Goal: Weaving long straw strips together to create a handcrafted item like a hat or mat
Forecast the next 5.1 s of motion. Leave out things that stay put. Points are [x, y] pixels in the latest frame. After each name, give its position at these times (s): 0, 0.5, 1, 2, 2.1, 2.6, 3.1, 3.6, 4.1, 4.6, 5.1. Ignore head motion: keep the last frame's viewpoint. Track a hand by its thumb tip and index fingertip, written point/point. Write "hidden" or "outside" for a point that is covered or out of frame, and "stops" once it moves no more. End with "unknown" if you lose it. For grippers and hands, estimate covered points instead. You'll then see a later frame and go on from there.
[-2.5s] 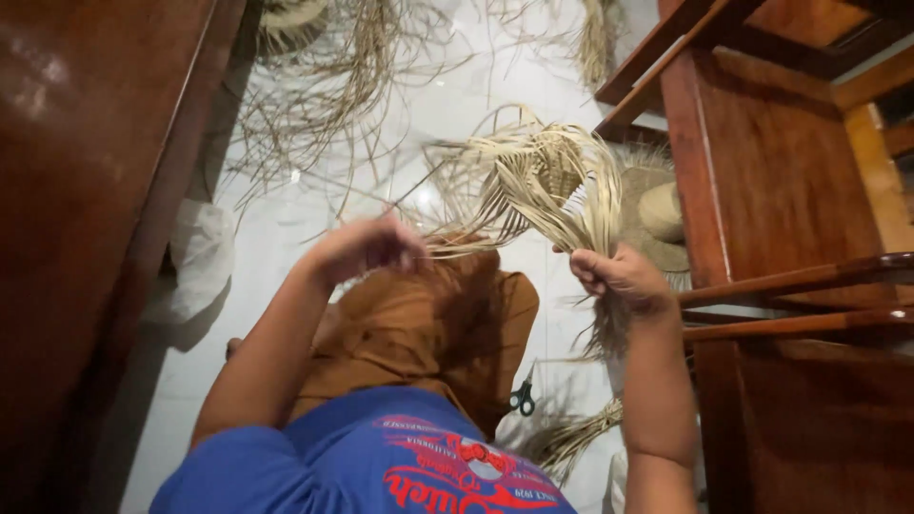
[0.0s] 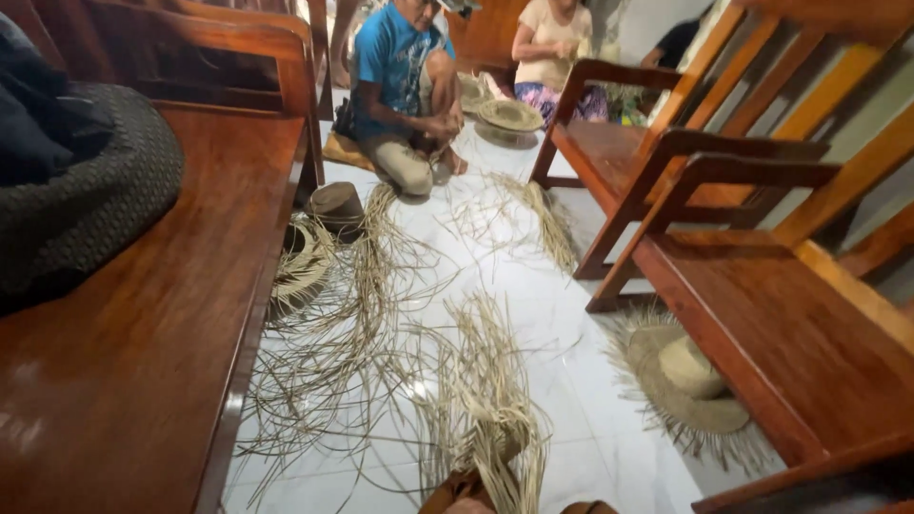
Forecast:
partly woven straw hat with long loose strands: hidden [493, 425] [500, 449] [515, 468] [515, 470] [508, 487] [503, 502] [510, 489] [508, 486] [500, 481] [503, 477]

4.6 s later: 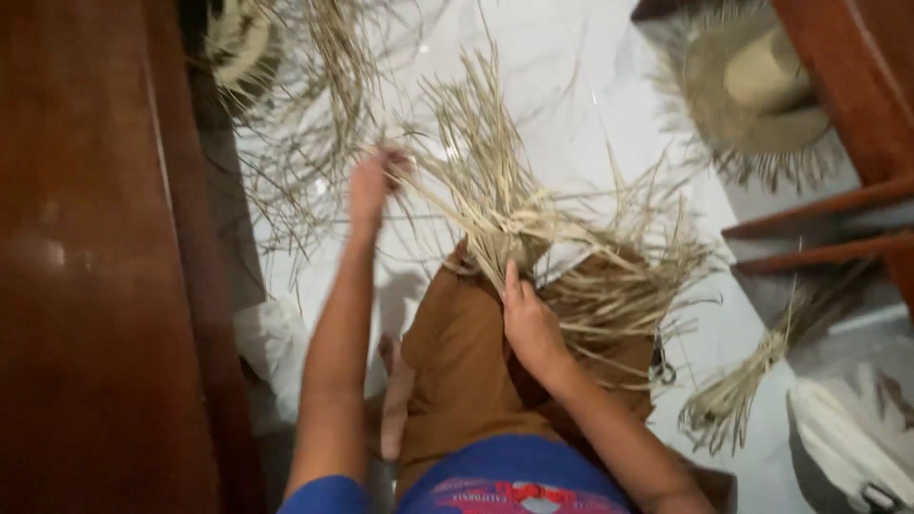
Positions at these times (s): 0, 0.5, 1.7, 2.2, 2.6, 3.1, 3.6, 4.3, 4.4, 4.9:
partly woven straw hat with long loose strands: [511, 236] [514, 232] [525, 250] stops
left hand: [381, 150]/[400, 156] [518, 236]/[501, 240] [530, 256]/[516, 254] [513, 258]/[514, 259] [501, 259]/[498, 275] [491, 247]/[480, 250] [510, 251]/[498, 251] [492, 270]/[483, 270] [483, 245]/[480, 245] [508, 255]/[500, 261]
right hand: [506, 297]/[512, 263] [493, 289]/[503, 262] [391, 324]/[388, 318] [535, 263]/[508, 233] [540, 271]/[544, 260] [543, 276]/[554, 262] [541, 271]/[552, 263] [541, 268]/[552, 258] stops

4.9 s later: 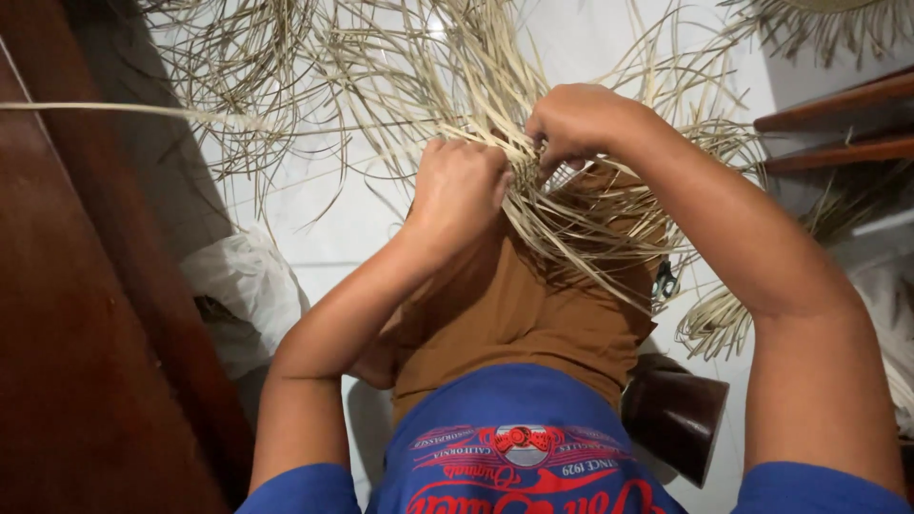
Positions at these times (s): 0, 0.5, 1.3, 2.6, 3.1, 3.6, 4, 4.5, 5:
left hand: [501, 172]/[492, 179] [485, 159]/[474, 173] [496, 185]/[495, 183] [493, 168]/[491, 172] [492, 180]/[494, 182] [498, 177]/[499, 179] [499, 183]/[496, 180] [492, 178]/[491, 179] [493, 185]/[493, 179]
right hand: [549, 184]/[554, 167] [556, 179]/[531, 144] [560, 175]/[564, 175] [539, 170]/[545, 163] [483, 155]/[494, 150] [505, 229]/[511, 224] [587, 106]/[578, 128] [515, 212]/[523, 208] [497, 207]/[497, 216]

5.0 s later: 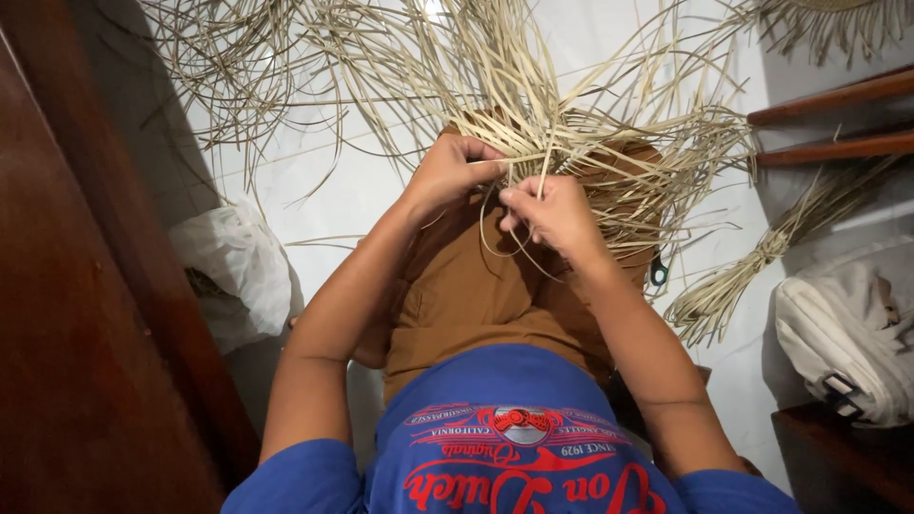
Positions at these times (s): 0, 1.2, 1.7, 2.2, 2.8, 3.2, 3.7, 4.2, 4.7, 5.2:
partly woven straw hat with long loose strands: [534, 163] [512, 154] [516, 159] [518, 162] [516, 160] [511, 166] stops
left hand: [504, 173]/[503, 166] [493, 163]/[491, 150] [492, 155]/[490, 161] [490, 165]/[483, 174] [488, 172]/[480, 180] [481, 174]/[476, 182] [483, 175]/[478, 177] [485, 177]/[479, 173] [480, 187]/[474, 187] [483, 173]/[484, 175]
right hand: [509, 196]/[508, 205] [495, 150]/[498, 144] [506, 212]/[511, 195] [502, 191]/[520, 188] [514, 184]/[522, 182] [498, 201]/[499, 209] [496, 206]/[499, 210] [471, 184]/[468, 171] [462, 155]/[478, 152] [495, 227]/[504, 216]

